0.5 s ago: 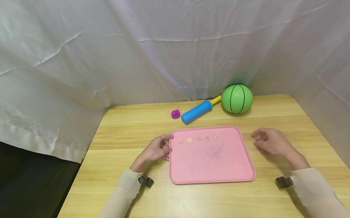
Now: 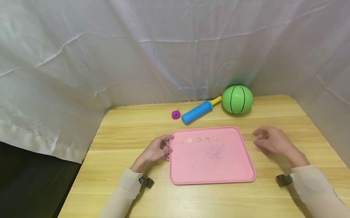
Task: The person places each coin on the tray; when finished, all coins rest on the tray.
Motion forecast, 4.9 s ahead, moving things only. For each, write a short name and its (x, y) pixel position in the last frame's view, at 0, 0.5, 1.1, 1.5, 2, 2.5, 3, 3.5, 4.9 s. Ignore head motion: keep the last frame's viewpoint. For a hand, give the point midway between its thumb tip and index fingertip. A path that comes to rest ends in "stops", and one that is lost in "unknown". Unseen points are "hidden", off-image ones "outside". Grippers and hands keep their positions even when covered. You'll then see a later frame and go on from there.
copper coin: hidden hidden hidden hidden (218, 143) (191, 145) (181, 147) stops
right hand: (254, 138) (255, 137) (252, 138) (241, 138) (218, 144) (192, 146) (182, 147) (182, 145) (233, 139)

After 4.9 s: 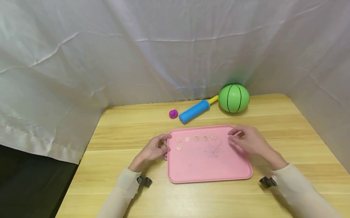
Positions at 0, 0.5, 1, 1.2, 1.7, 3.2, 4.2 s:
copper coin: hidden hidden hidden (261, 143) (261, 142) (220, 138) (189, 145)
right hand: (230, 137) (250, 136) (258, 141) (259, 141) (258, 139) (221, 140) (189, 145)

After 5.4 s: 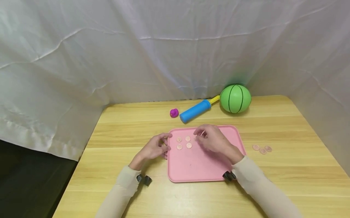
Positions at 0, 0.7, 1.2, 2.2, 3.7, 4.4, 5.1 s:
copper coin: (256, 147) hidden hidden (256, 146) (227, 143) (205, 141) (198, 144)
right hand: (197, 136) (231, 136) (247, 141) (254, 145) (227, 145) (206, 141) (200, 143)

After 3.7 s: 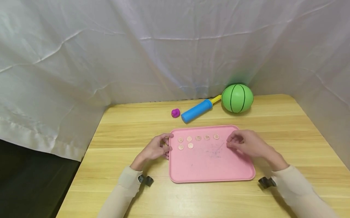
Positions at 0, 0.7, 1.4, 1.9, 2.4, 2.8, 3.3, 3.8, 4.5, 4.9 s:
copper coin: (229, 144) (207, 142) (199, 145) stops
right hand: (229, 145) (208, 141) (201, 143) (208, 139) (232, 137) (252, 138) (264, 143) (263, 147) (269, 148) (272, 148)

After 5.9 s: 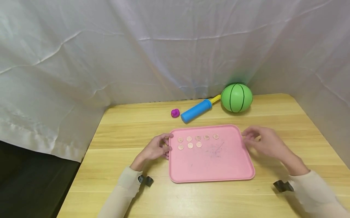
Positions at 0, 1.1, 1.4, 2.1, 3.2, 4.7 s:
copper coin: (244, 139) (210, 142) stops
copper coin: (266, 151) (266, 151) (266, 151) (266, 151) hidden (242, 138)
right hand: (244, 139) (212, 141) (210, 140) (219, 138) (257, 142) (241, 138)

